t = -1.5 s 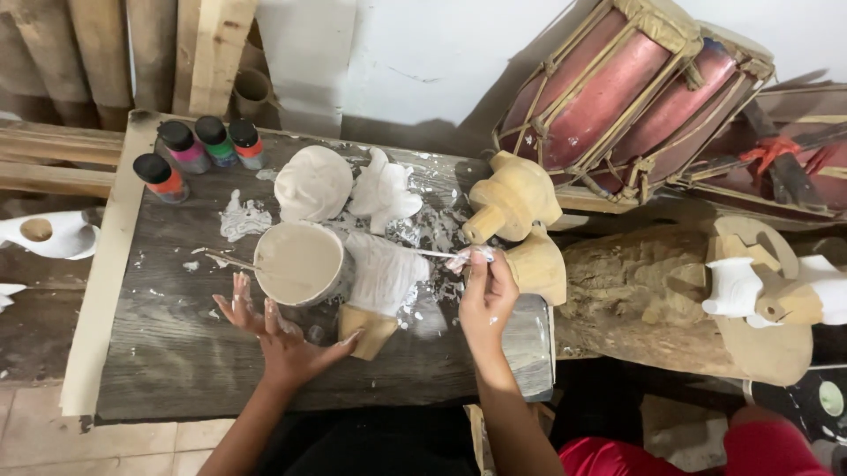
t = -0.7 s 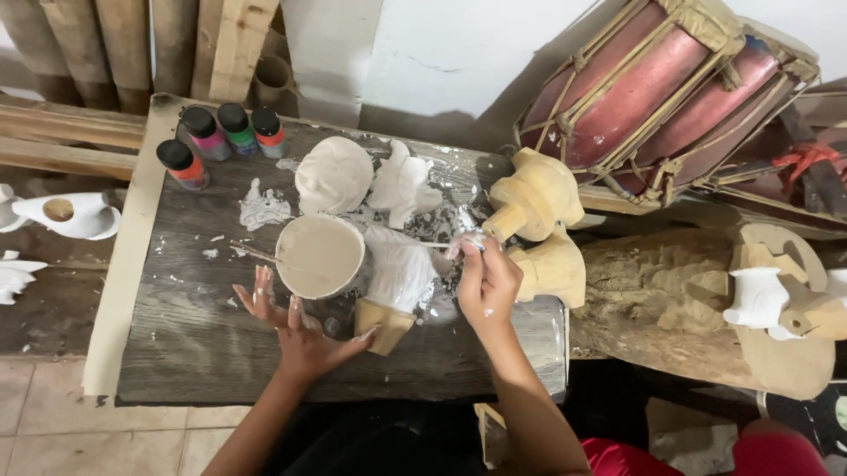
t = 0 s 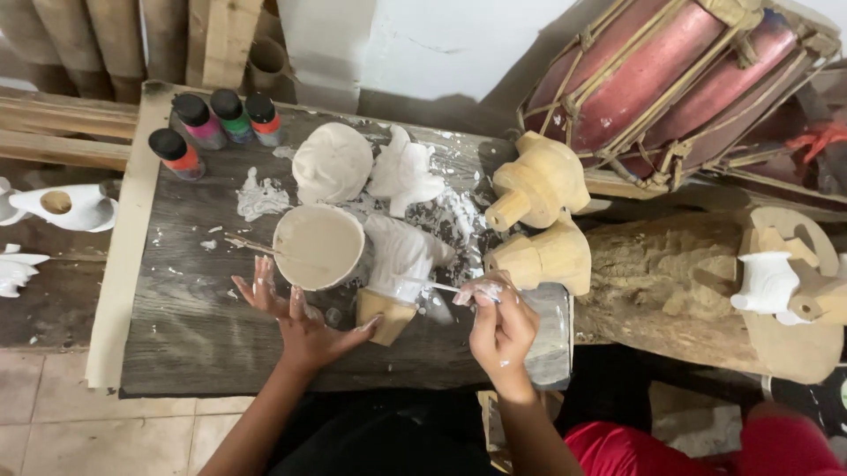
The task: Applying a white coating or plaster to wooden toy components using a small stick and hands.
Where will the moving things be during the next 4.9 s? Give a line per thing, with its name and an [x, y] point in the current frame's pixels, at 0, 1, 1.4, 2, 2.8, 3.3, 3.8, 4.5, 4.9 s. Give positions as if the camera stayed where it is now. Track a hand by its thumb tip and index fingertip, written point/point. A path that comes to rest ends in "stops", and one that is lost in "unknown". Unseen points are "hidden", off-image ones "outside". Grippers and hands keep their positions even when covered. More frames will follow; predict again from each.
thin white-coated applicator stick: [445, 287] [470, 283] [472, 282] [476, 286] [478, 250] [482, 253] [479, 288] [466, 302] [479, 258]
left hand: [385, 320]/[288, 277] [382, 317]/[286, 277] [381, 318]/[291, 278] [384, 320]/[290, 278] [410, 323]/[359, 325] [413, 318]/[357, 311] [405, 315]/[368, 318] [407, 315]/[362, 310] [407, 313]/[359, 306]
right hand: [481, 286]/[462, 294] [521, 275]/[497, 286] [530, 270]/[506, 280] [529, 291]/[507, 297] [532, 255]/[511, 263] [533, 260]/[511, 266] [530, 293]/[507, 296] [513, 308]/[492, 307] [525, 264]/[504, 267]

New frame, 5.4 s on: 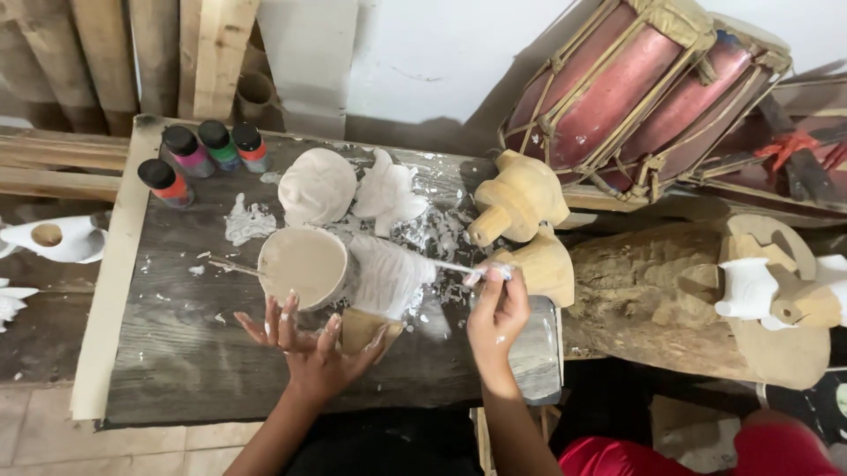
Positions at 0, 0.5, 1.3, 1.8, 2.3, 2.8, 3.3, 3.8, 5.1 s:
thin white-coated applicator stick: [459, 268] [437, 303] [426, 307] [432, 310] [430, 310] [457, 281] [414, 294] [417, 268] [449, 277]
left hand: [395, 327]/[336, 318] [393, 325]/[332, 317] [397, 328]/[338, 316] [386, 328]/[347, 311] [397, 328]/[344, 316] [391, 328]/[348, 314] [389, 326]/[347, 306] [380, 333]/[353, 311] [373, 338]/[334, 318]
right hand: [494, 271]/[478, 273] [476, 303]/[456, 307] [461, 314]/[450, 312] [468, 310]/[453, 316] [470, 308]/[455, 309] [494, 281]/[480, 283] [453, 285]/[440, 285] [451, 258]/[438, 269] [487, 271]/[468, 285]

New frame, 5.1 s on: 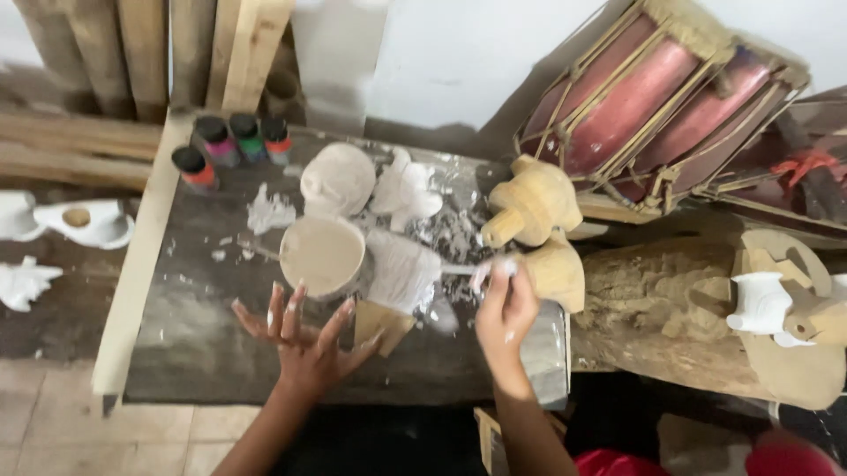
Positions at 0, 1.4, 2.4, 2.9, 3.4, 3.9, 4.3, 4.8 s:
thin white-coated applicator stick: [463, 270] [458, 312] [457, 328] [458, 319] [455, 321] [419, 300] [439, 307] [434, 301]
left hand: [384, 328]/[348, 305] [386, 330]/[363, 300] [391, 332]/[366, 294] [389, 325]/[363, 296] [393, 328]/[355, 298] [390, 329]/[349, 289] stops
right hand: [500, 266]/[481, 279] [510, 307]/[487, 315] [502, 330]/[481, 337] [507, 320]/[486, 329] [503, 327]/[485, 328] [456, 289]/[437, 300] [476, 295]/[459, 308] [468, 286]/[450, 300]

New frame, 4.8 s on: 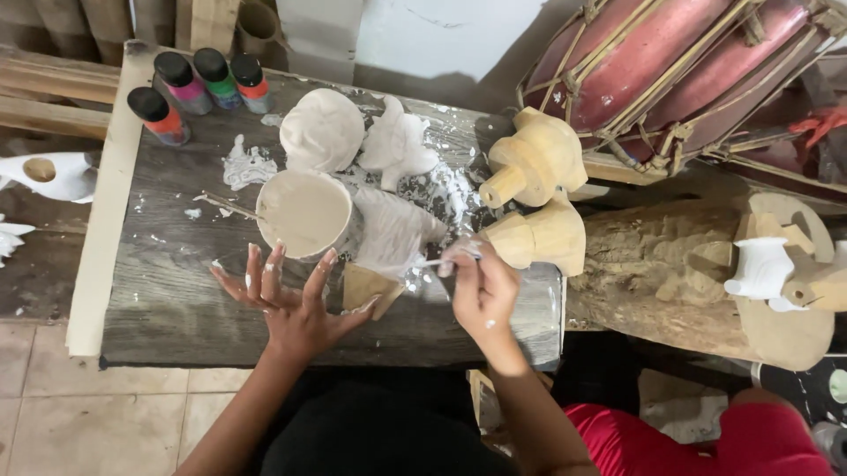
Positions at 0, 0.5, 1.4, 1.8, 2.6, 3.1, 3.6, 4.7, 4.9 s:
thin white-coated applicator stick: [426, 264] [436, 267] [485, 237] [502, 248] [529, 238] [568, 246] [563, 241] [527, 227] [524, 227]
partly white-coated wooden puppet torso: [388, 249] [392, 256] [393, 265] [392, 261] [418, 268] [421, 287] [457, 270] [440, 227] [433, 229]
left hand: [381, 294]/[336, 253] [375, 293]/[326, 258] [364, 325]/[329, 280] [385, 309]/[342, 278] [396, 320]/[369, 271] [351, 322]/[391, 298] [393, 307]/[416, 296] [379, 291]/[406, 286] [360, 312]/[398, 296]
right hand: [463, 249]/[443, 264] [484, 256]/[461, 265] [540, 245]/[521, 242] [569, 257]/[546, 258] [608, 248]/[584, 256] [646, 261]/[627, 263] [641, 255]/[621, 250] [605, 232]/[582, 231] [599, 231]/[576, 239]

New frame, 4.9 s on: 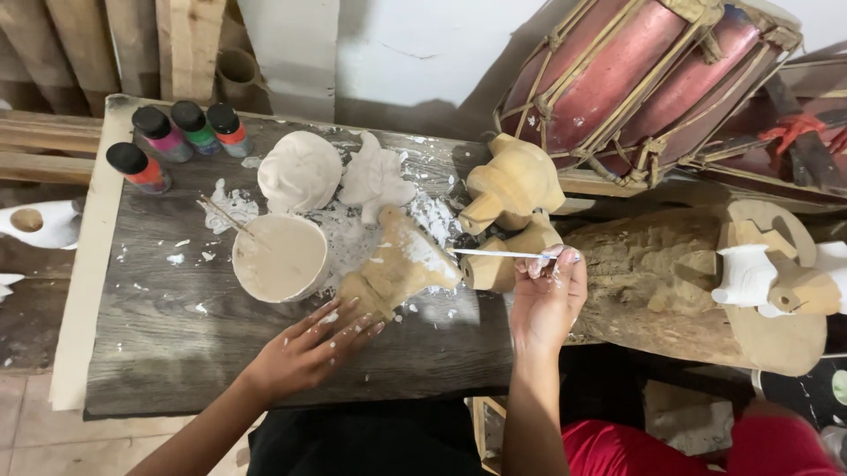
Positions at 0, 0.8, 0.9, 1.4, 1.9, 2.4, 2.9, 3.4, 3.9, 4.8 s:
thin white-coated applicator stick: [500, 254] [451, 263] [466, 252] [304, 239] [292, 253] [347, 246] [439, 274] [447, 280] [437, 294] [447, 282]
partly white-coated wooden puppet torso: [400, 268] [395, 267] [394, 268] [330, 307] [330, 307] [330, 307] [330, 307] [381, 267] [393, 256] [394, 266]
left hand: [341, 349]/[379, 330] [394, 330]/[376, 292] [391, 335]/[376, 304] [331, 306]/[284, 281] [321, 299]/[250, 260] [324, 302]/[254, 257] [354, 308]/[315, 281] [357, 296]/[349, 271] stops
right hand: [572, 254]/[552, 263] [509, 254]/[487, 262] [528, 251]/[507, 253] [311, 246]/[307, 236] [294, 254]/[301, 261] [393, 219]/[382, 222] [500, 260]/[478, 274] [481, 313]/[474, 311] [474, 311]/[463, 305] [491, 300]/[480, 300]

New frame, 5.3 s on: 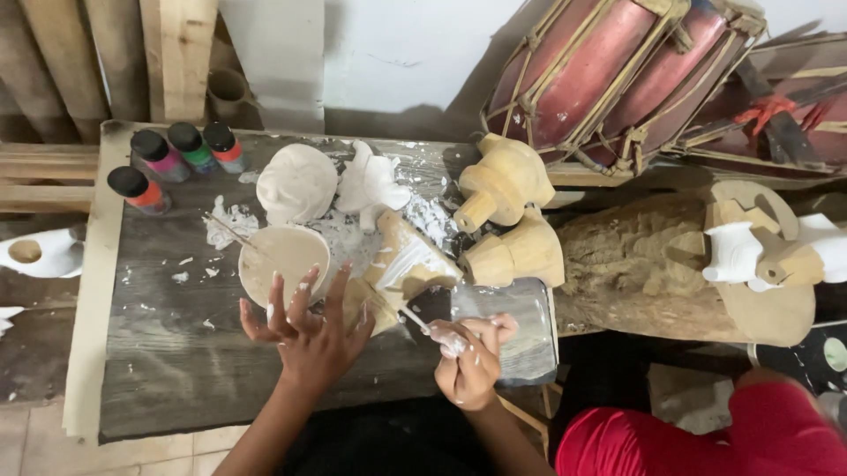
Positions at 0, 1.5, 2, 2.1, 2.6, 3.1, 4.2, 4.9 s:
thin white-coated applicator stick: [418, 321] [428, 307] [419, 317] [409, 310] [406, 298] [400, 299] [412, 289] [414, 274]
partly white-coated wooden puppet torso: [397, 271] [399, 273] [400, 267] [398, 265] [403, 257] [409, 258] [414, 262] [406, 253]
right hand: [450, 346]/[432, 335] [468, 308]/[452, 308] [455, 327]/[444, 338] [444, 317]/[435, 332] [430, 293]/[423, 311] [415, 288]/[416, 298] [427, 275]/[422, 293] [435, 264]/[427, 266]

